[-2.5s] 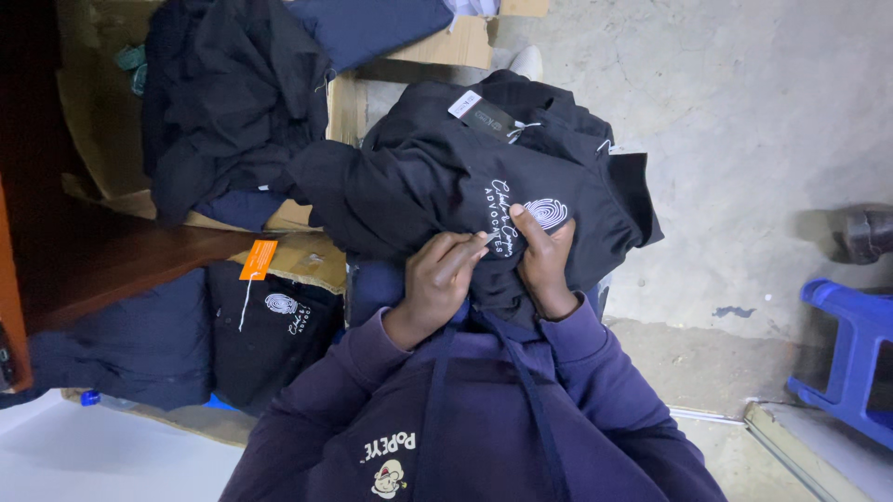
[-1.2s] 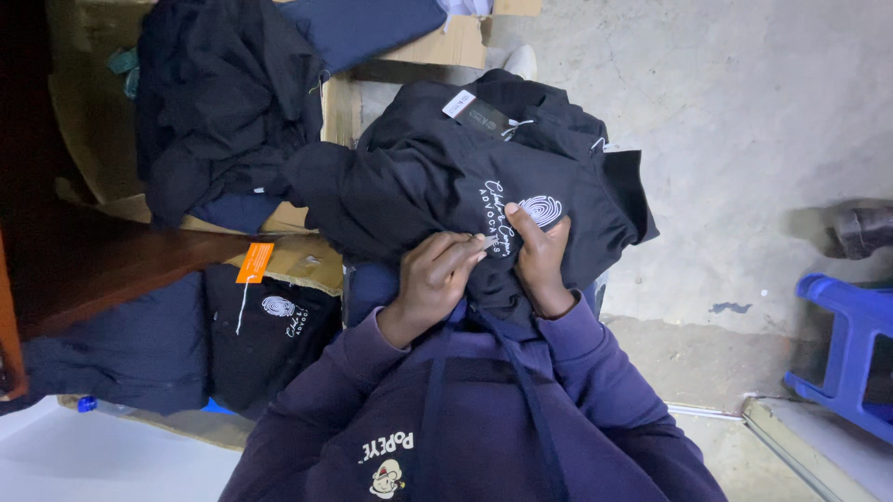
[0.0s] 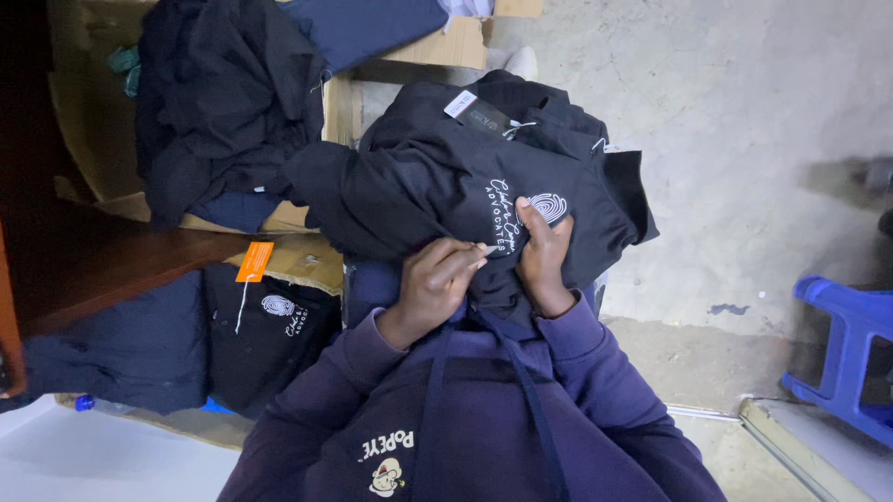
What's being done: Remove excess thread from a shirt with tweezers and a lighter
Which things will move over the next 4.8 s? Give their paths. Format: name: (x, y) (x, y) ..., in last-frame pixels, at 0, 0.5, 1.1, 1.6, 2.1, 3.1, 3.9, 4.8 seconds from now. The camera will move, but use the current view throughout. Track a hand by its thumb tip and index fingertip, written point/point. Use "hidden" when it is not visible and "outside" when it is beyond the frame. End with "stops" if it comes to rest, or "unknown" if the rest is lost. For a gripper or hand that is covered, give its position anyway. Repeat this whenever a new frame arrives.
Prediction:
pink thread snips: (487, 251) (488, 247) (489, 234) (483, 232) (486, 228) (488, 224) (486, 224) (474, 211)
left hand: (482, 266)/(487, 263) (482, 262)/(490, 256) (490, 247)/(490, 234) (484, 245)/(492, 243) (486, 241)/(490, 236) (486, 241)/(490, 231) (482, 237)/(487, 229) (476, 227)/(478, 208)
right hand: (534, 212)/(541, 222) (531, 212)/(536, 222) (528, 207)/(525, 211) (520, 207)/(522, 214) (518, 211)/(521, 216) (531, 215)/(530, 211) (525, 222)/(527, 215) (514, 218)/(525, 204)

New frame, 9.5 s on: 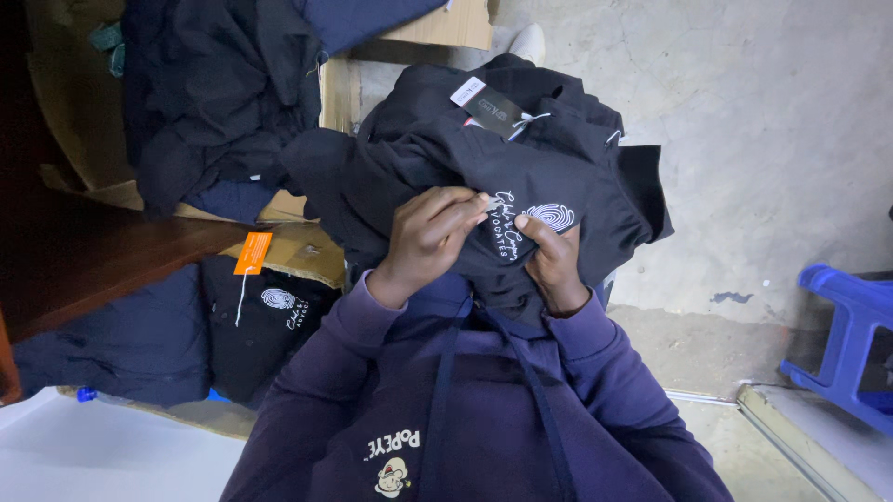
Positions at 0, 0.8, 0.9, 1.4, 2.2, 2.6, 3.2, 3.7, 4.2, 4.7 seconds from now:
black polo shirt with white logo: (484, 179) (491, 182) (492, 178) (464, 207) (483, 201) (485, 211) (489, 196) (472, 191) (479, 196) (480, 195)
pink thread snips: (488, 206) hidden hidden hidden (529, 314) (308, 173) (247, 210) outside hidden hidden
purple lighter: hidden hidden hidden hidden hidden hidden outside outside outside (473, 315)
left hand: (484, 217)/(491, 212) (393, 145)/(390, 98) (387, 149)/(399, 114) (510, 291)/(490, 268) (522, 325)/(508, 316) (310, 198)/(304, 168) (282, 245)/(279, 211) outside (76, 265)/(78, 261) (488, 324)/(481, 322)
right hand: (515, 225)/(530, 201) (562, 191)/(550, 197) (544, 196)/(549, 205) (501, 282)/(503, 228) (582, 179)/(532, 166) (572, 196)/(532, 179) (570, 194)/(541, 174) (528, 220)/(526, 186) (535, 204)/(501, 188) (581, 192)/(537, 165)

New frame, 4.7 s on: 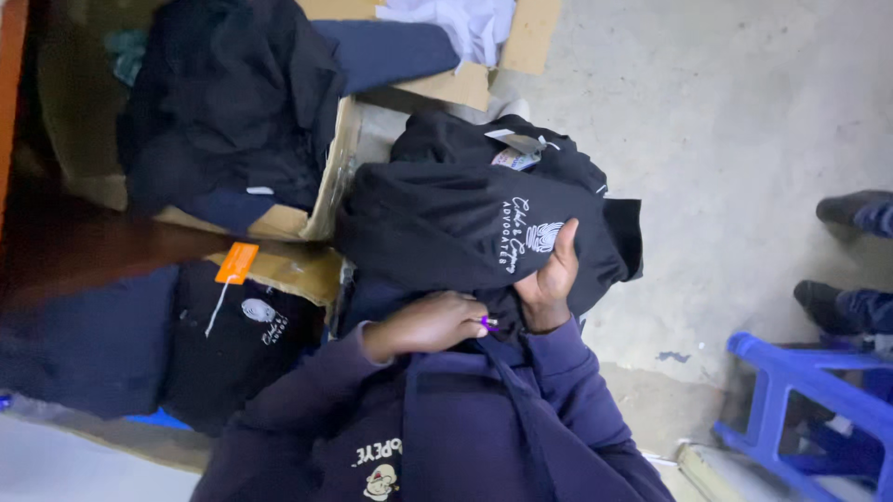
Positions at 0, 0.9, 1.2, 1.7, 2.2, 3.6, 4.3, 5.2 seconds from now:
purple lighter: (483, 322) (453, 289) (476, 243) (469, 252) (472, 265) hidden hidden (510, 298)
left hand: (489, 337)/(481, 336) (485, 300)/(501, 286) (489, 264)/(487, 258) (466, 252)/(476, 276) (471, 255)/(476, 286) (465, 224)/(468, 255) (466, 232)/(451, 265) (509, 292)/(502, 312)
right hand: (576, 230)/(541, 204) (565, 227)/(528, 204) (562, 230)/(528, 206) (560, 230)/(529, 204) (556, 233)/(525, 206) (546, 247)/(522, 219) (552, 240)/(521, 212) (554, 238)/(514, 217)

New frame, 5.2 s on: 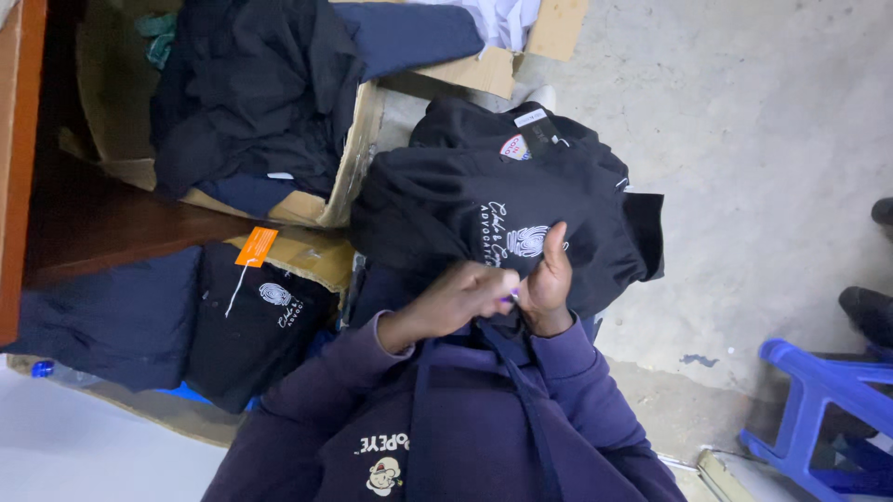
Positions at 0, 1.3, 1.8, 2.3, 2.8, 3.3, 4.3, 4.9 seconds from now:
black polo shirt with white logo: (502, 216) (507, 219) (626, 243) stops
black polo shirt with white logo: (258, 91) (258, 91) (226, 76) (377, 212) (380, 244) (448, 201) (472, 223) (463, 222)
purple lighter: (511, 296) (305, 159) (186, 101) (518, 337) (300, 166) (365, 119) (412, 278) outside
left hand: (511, 288)/(505, 308) (321, 167)/(316, 165) (193, 101)/(188, 96) (510, 380)/(529, 361) (353, 168)/(333, 154) (400, 143)/(405, 125) (416, 272)/(413, 267) outside
right hand: (563, 232)/(522, 209) (538, 228)/(552, 193) (572, 226)/(579, 201) (468, 206)/(475, 199) (393, 352)/(386, 356) (543, 248)/(525, 231) (536, 280)/(540, 218) (543, 246)/(531, 232)

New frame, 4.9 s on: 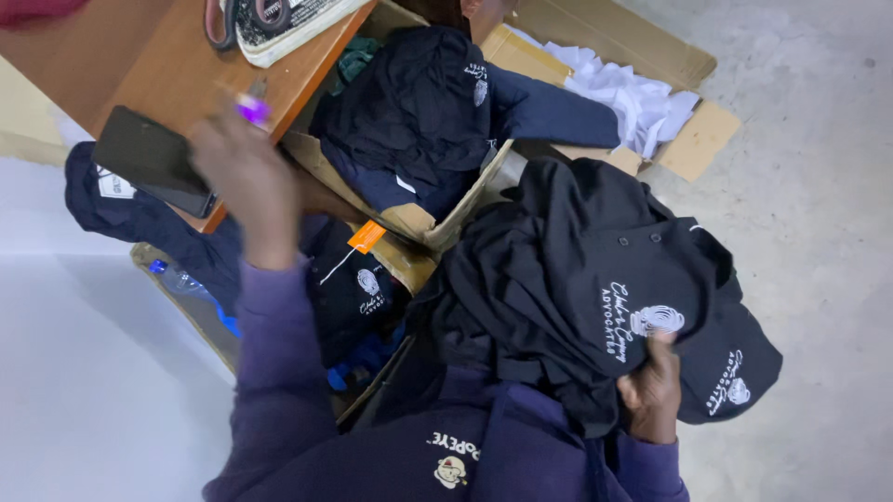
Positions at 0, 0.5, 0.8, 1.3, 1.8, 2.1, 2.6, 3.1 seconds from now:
pink thread snips: (255, 95) (255, 95) (284, 123) (459, 223) (618, 314) (621, 315) (624, 317) (624, 310)
purple lighter: (251, 110) (244, 89) (233, 107) hidden hidden hidden hidden hidden
left hand: (244, 137)/(225, 100) (240, 114)/(223, 82) (277, 151)/(269, 132) (646, 340)/(667, 308) (594, 330)/(608, 306) (597, 330)/(609, 307) (604, 333)/(616, 313) (600, 323)/(611, 306)
right hand: (656, 335)/(644, 319) (636, 346)/(626, 326) (606, 355)/(627, 339) (624, 351)/(627, 322) (641, 338)/(641, 314) (648, 336)/(633, 317) (653, 330)/(633, 313) (656, 333)/(634, 316)

